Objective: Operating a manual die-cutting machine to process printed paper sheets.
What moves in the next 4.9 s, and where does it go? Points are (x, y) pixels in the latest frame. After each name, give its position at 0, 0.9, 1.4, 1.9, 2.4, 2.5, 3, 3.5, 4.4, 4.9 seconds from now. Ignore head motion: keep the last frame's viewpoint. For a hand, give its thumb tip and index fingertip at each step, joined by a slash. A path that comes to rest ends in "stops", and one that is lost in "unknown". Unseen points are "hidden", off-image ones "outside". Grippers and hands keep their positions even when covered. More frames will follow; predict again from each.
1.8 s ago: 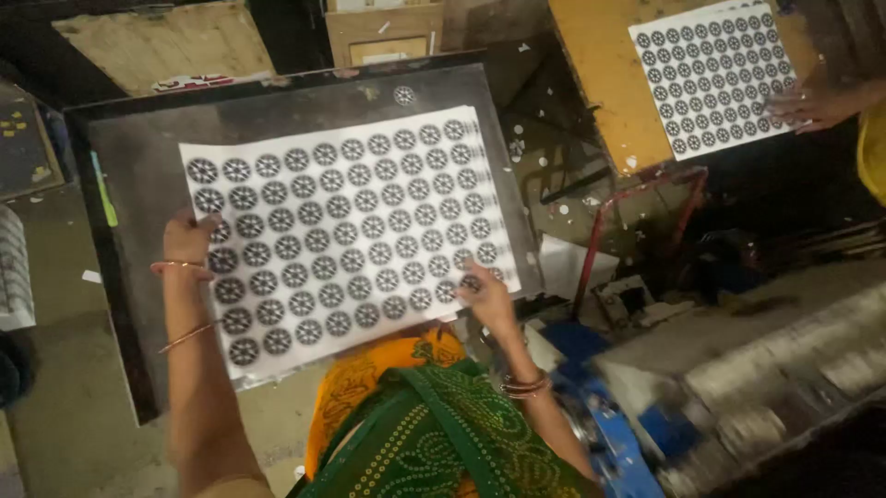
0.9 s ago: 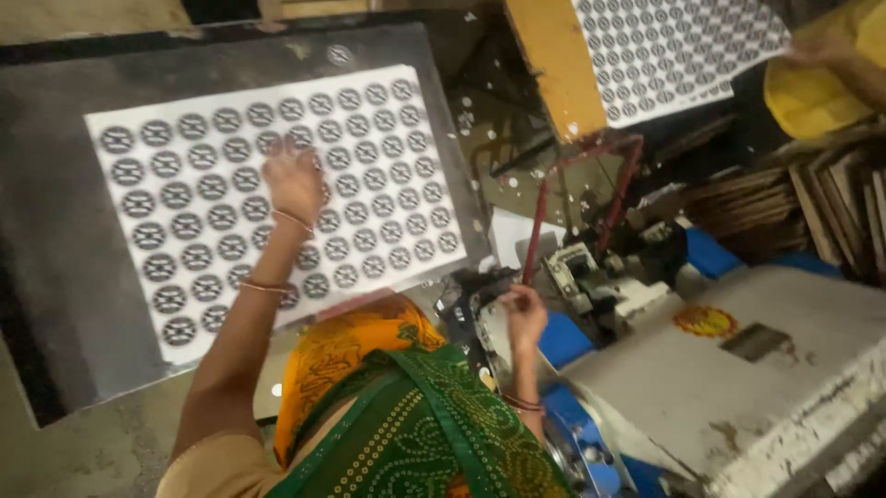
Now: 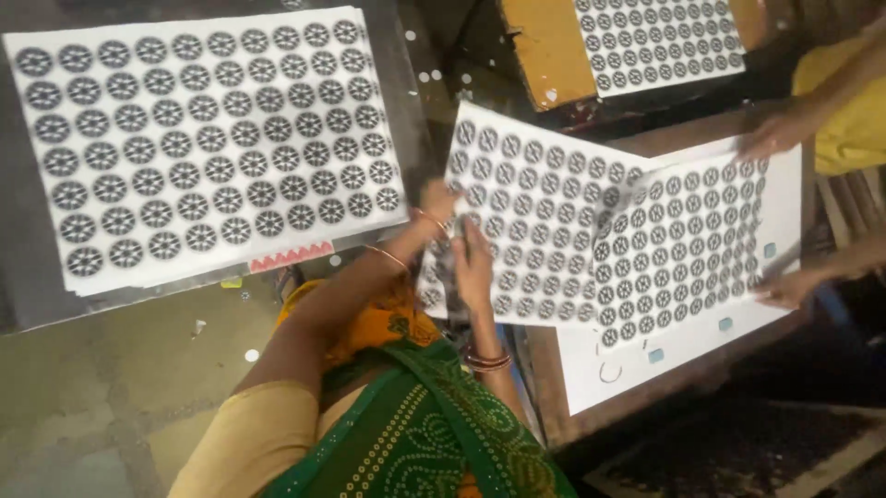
white sheet printed with black wheels: (529, 224) (226, 145) (228, 148) (206, 155) (206, 155) (206, 155) hidden hidden hidden hidden
white sheet printed with black wheels: (681, 246) hidden hidden hidden (590, 255) (550, 227) (210, 144) (218, 154) (216, 151) (217, 160)
white sheet printed with black wheels: hidden hidden hidden hidden (692, 255) (692, 255) (692, 255) hidden hidden (587, 289)
left hand: (465, 190)/(456, 193) (54, 109)/(36, 84) (63, 118)/(30, 88) (123, 122)/(71, 84) (484, 245)/(488, 239) (481, 224)/(481, 231) (62, 154)/(52, 141) (50, 146)/(36, 116) (57, 142)/outside (462, 258)/(469, 249)
right hand: (456, 239)/(468, 219) (384, 138)/(407, 144) (386, 142)/(406, 135) (584, 265)/(601, 253) (520, 263)/(533, 251) (471, 240)/(484, 223) (390, 160)/(405, 148) (381, 166)/(396, 176) (449, 190)/(461, 180) (545, 291)/(573, 287)

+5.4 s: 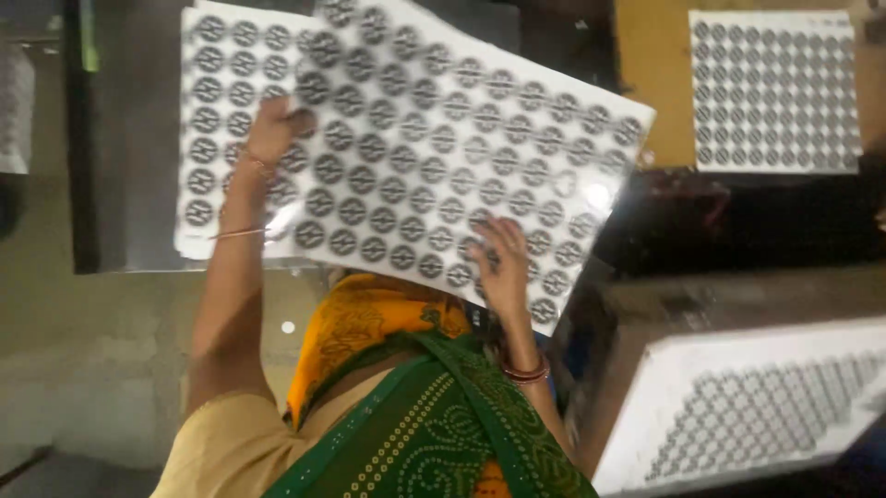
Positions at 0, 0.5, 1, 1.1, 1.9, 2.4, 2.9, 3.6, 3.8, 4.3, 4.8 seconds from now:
white sheet printed with black wheels: (450, 166) (321, 158) (328, 149) (334, 146) (359, 164) (359, 164) hidden hidden hidden hidden hidden
white sheet printed with black wheels: (768, 415) hidden hidden hidden (669, 360) (404, 163) (324, 171) (308, 141) (299, 141) stops
white sheet printed with black wheels: hidden hidden hidden hidden outside outside hidden hidden hidden (810, 481) (446, 197)
left hand: (312, 119)/(315, 110) (204, 37)/outside (228, 21)/(221, 10) (226, 12)/outside (551, 293)/(560, 282) (293, 130)/(282, 128) (159, 52)/(113, 13) (256, 76)/(251, 56) (357, 135)/(353, 118) (546, 320)/(557, 307) (328, 141)/(331, 135)
right hand: (472, 247)/(478, 227) (417, 282)/(452, 214) (448, 260)/(487, 221) (459, 260)/(494, 226) (635, 329)/(663, 338) (503, 255)/(510, 239) (428, 261)/(471, 199) (476, 286)/(501, 275) (586, 366)/(584, 364) (685, 396)/(714, 415) (507, 277)/(516, 264)

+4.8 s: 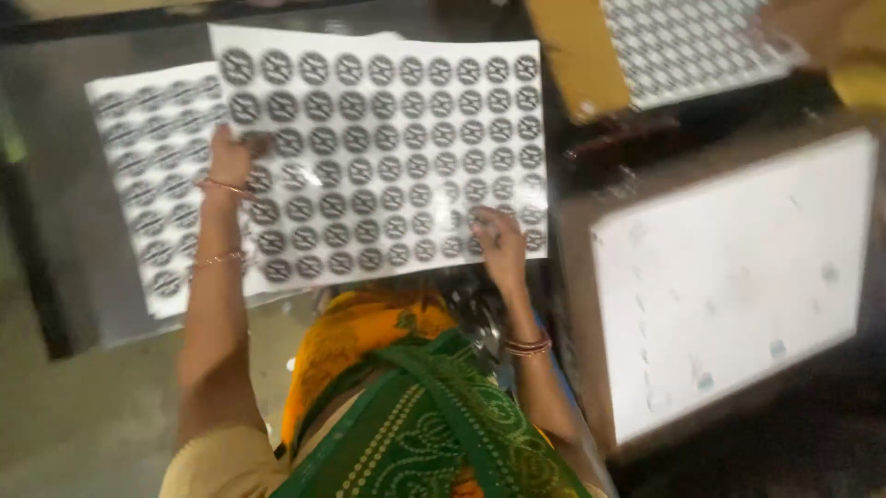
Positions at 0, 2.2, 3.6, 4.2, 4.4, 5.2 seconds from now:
white sheet printed with black wheels: (388, 159) (279, 195) (468, 237) (468, 237) (468, 237) hidden
white sheet printed with black wheels: hidden hidden hidden (742, 362) (628, 304) (306, 203)
left hand: (265, 141)/(266, 135) (193, 125)/(196, 124) (515, 284)/(525, 274) (558, 303)/(563, 295) (564, 300)/(568, 293) (136, 165)/(84, 154)
right hand: (470, 224)/(477, 211) (495, 207)/(485, 202) (558, 354)/(550, 353) (761, 404)/(759, 401) (631, 301)/(654, 301) (402, 248)/(418, 215)

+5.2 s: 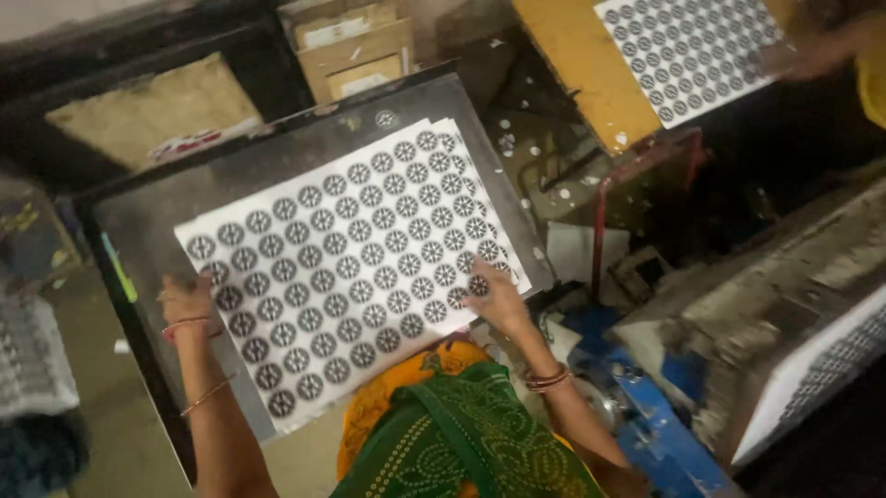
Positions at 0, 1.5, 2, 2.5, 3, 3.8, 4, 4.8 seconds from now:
white sheet printed with black wheels: (353, 270) (311, 268) (311, 268) hidden hidden hidden hidden hidden
white sheet printed with black wheels: (824, 373) outside (585, 240) (325, 283) (340, 284) (390, 306) (390, 306) hidden
white sheet printed with black wheels: hidden hidden (822, 276) (822, 276) (857, 307) outside outside (348, 298)
left hand: (209, 273)/(165, 273) (618, 308)/(615, 293) (469, 243)/(462, 234) (206, 281)/(196, 281) (200, 231)/(198, 234) (545, 294)/(547, 278) (600, 328)/(605, 312) (238, 292)/(216, 297)
right hand: (464, 297)/(472, 261) outside (556, 309)/(558, 285) (434, 312)/(442, 278) (484, 327)/(503, 283) outside (872, 370)/(879, 370) (462, 319)/(464, 295)

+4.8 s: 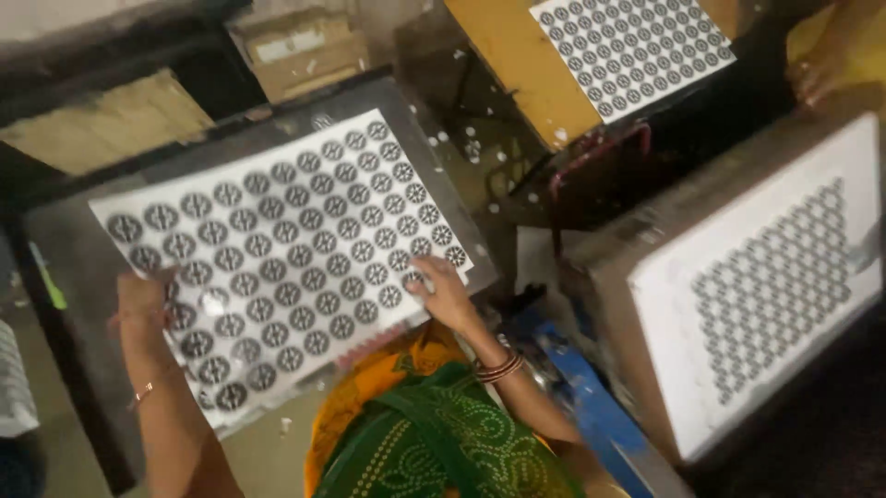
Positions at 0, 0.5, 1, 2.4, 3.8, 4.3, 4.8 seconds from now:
white sheet printed with black wheels: (291, 263) (286, 268) (293, 269) (134, 266) hidden hidden hidden
white sheet printed with black wheels: (775, 290) hidden hidden (330, 261) (268, 269) stops
white sheet printed with black wheels: hidden hidden hidden (775, 289) hidden (751, 347) (420, 233)
left hand: (183, 266)/(161, 273) (155, 229)/(149, 226) (215, 219)/(186, 208) (217, 250)/(213, 253) (395, 248)/(391, 230) (560, 306)/(561, 290) (297, 257)/(289, 248)
right hand: (410, 285)/(414, 262) (441, 316)/(451, 255) (462, 313)/(483, 282) (440, 292)/(438, 272) (711, 376)/(700, 377) (695, 304)/(722, 310) (491, 302)/(489, 283)

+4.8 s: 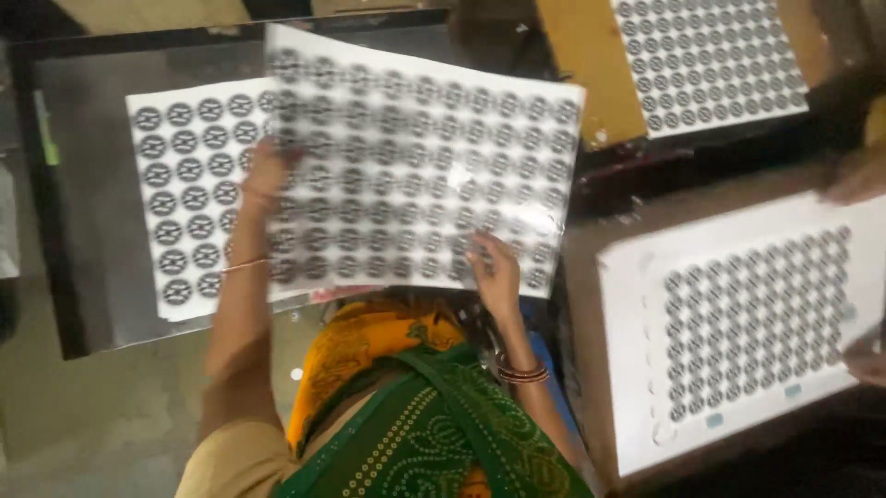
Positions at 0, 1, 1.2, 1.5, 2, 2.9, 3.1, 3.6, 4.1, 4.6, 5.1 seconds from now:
white sheet printed with black wheels: (422, 173) (294, 198) (278, 178) (268, 185) (268, 185) hidden hidden hidden hidden hidden hidden
white sheet printed with black wheels: (759, 321) hidden hidden hidden (686, 351) (260, 173) (278, 177) (284, 183) (311, 230) (311, 230) hidden
white sheet printed with black wheels: hidden hidden hidden hidden (815, 290) hidden hidden hidden hidden (583, 286) (283, 224)
left hand: (297, 160)/(292, 149) (154, 109)/(148, 106) (224, 124)/(199, 96) (375, 183)/(371, 154) (535, 287)/(540, 277) (148, 115)/(123, 111) (183, 104)/(172, 102) (220, 118)/(192, 102) (462, 243)/(466, 223) (508, 256)/(507, 251) (183, 200)/(183, 195)
right hand: (467, 254)/(472, 236) (413, 271)/(443, 240) (446, 280)/(466, 265) (704, 437)/(677, 440) (626, 311)/(659, 316) (402, 249)/(449, 202) (433, 279)/(463, 224) (444, 281)/(470, 257) outside (517, 286)/(531, 268) (396, 279)/(402, 257)

